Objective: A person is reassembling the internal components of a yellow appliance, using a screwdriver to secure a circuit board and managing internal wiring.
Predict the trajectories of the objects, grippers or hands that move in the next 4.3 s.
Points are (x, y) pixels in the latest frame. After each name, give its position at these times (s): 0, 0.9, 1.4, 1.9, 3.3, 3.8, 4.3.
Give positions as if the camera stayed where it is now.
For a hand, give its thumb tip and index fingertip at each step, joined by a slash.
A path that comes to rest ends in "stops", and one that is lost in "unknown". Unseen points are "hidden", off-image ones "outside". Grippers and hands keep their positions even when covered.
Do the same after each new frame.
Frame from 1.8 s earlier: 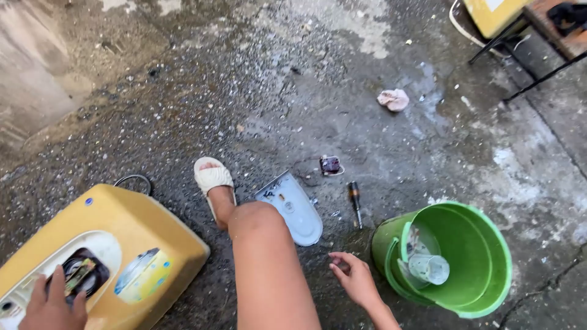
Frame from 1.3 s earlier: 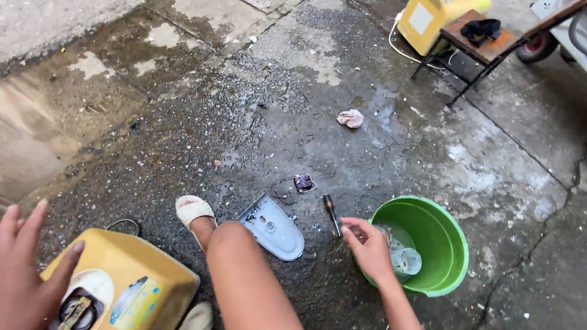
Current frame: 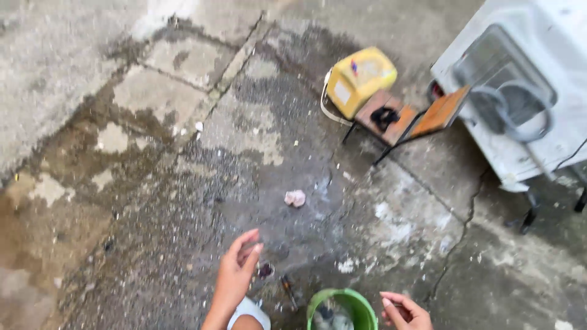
silver L-shaped socket wrench: (371, 68) (371, 68) (366, 66) (325, 113) outside outside outside
left hand: (258, 248)/(258, 232) (327, 61)/(326, 67) unknown
right hand: (385, 302)/(382, 295) (358, 60)/(360, 59) (367, 72)/(367, 71) unknown

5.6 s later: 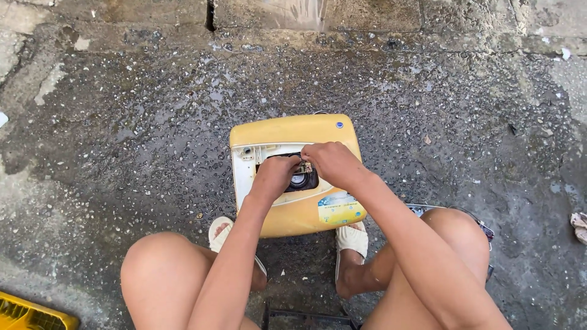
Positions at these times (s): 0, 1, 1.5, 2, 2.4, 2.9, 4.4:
right hand: (308, 156)/(308, 161) (314, 157)/(312, 161) (307, 158)/(307, 162) (311, 158)/(322, 160) (309, 155)/(316, 157) (308, 158)/(317, 158) (302, 157)/(309, 160)

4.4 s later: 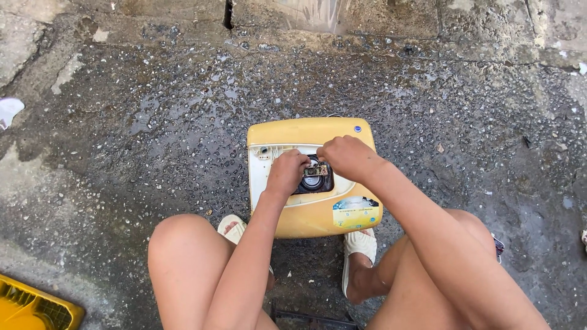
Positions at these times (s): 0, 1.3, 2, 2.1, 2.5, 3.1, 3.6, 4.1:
right hand: (321, 156)/(327, 159) (319, 156)/(324, 158) (326, 157)/(330, 157) (327, 157)/(333, 158) (326, 156)/(330, 160) (329, 153)/(331, 160) (320, 155)/(335, 150) (323, 159)/(337, 165)

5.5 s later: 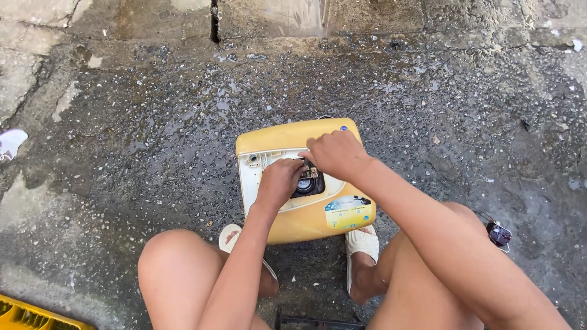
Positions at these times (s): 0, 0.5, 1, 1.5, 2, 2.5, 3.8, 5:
right hand: (307, 152)/(321, 150) (302, 157)/(312, 152) (314, 156)/(329, 158) (304, 156)/(313, 150) (315, 157)/(329, 159) (303, 158)/(313, 152) (309, 155)/(321, 155) (316, 165)/(326, 166)

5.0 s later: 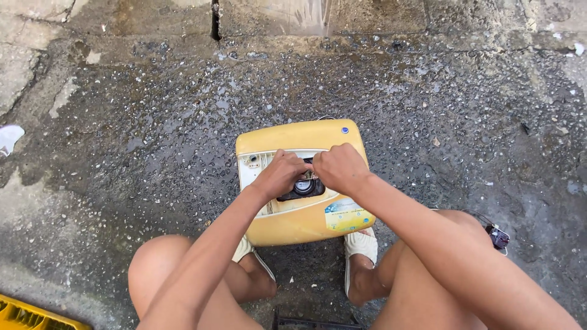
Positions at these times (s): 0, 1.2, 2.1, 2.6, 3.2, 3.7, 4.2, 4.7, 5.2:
silver L-shaped socket wrench: (310, 167) (309, 168) (348, 106) (327, 174) (336, 144) (340, 138) (317, 171) (311, 158) (296, 147)
left hand: (306, 175)/(303, 176) (300, 170)/(304, 162) (290, 196)/(284, 177) (289, 197)/(285, 177) (289, 195)/(285, 176) (286, 197)/(284, 177) (289, 187)/(285, 168) (304, 165)/(309, 163) (303, 162)/(299, 165)
right hand: (317, 166)/(327, 167) (317, 163)/(331, 165) (363, 136)/(364, 150) (338, 177)/(349, 186) (352, 159)/(356, 178) (353, 157)/(357, 178) (337, 167)/(340, 171) (322, 150)/(323, 151) (532, 170)/(527, 164)

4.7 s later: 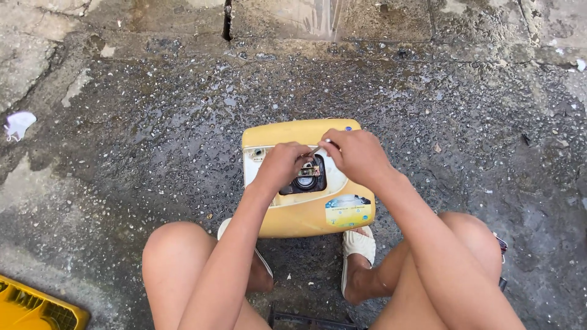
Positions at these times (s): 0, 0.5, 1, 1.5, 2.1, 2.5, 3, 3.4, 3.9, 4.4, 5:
silver L-shaped socket wrench: (315, 150) (301, 139) (273, 169) (280, 161) (291, 150) (298, 150) (311, 158) (313, 157) (314, 161) (312, 162) (309, 166)
black and orange screwdriver: hidden hidden (503, 294) (490, 295) (582, 180) (434, 121) (420, 121) (392, 139) (356, 115) (325, 123) (332, 127)
left hand: (307, 157)/(312, 156) (307, 154)/(302, 158) (287, 173)/(280, 165) unknown
right hand: (326, 142)/(326, 143) (525, 164)/(520, 159) (459, 327)/(459, 323) (480, 296)/(495, 305) (580, 178)/outside (442, 108)/(455, 89) (423, 127)/(427, 102) (390, 151)/(395, 116) (355, 128)/(361, 97) (325, 135)/(323, 109) (310, 160)/(316, 148)

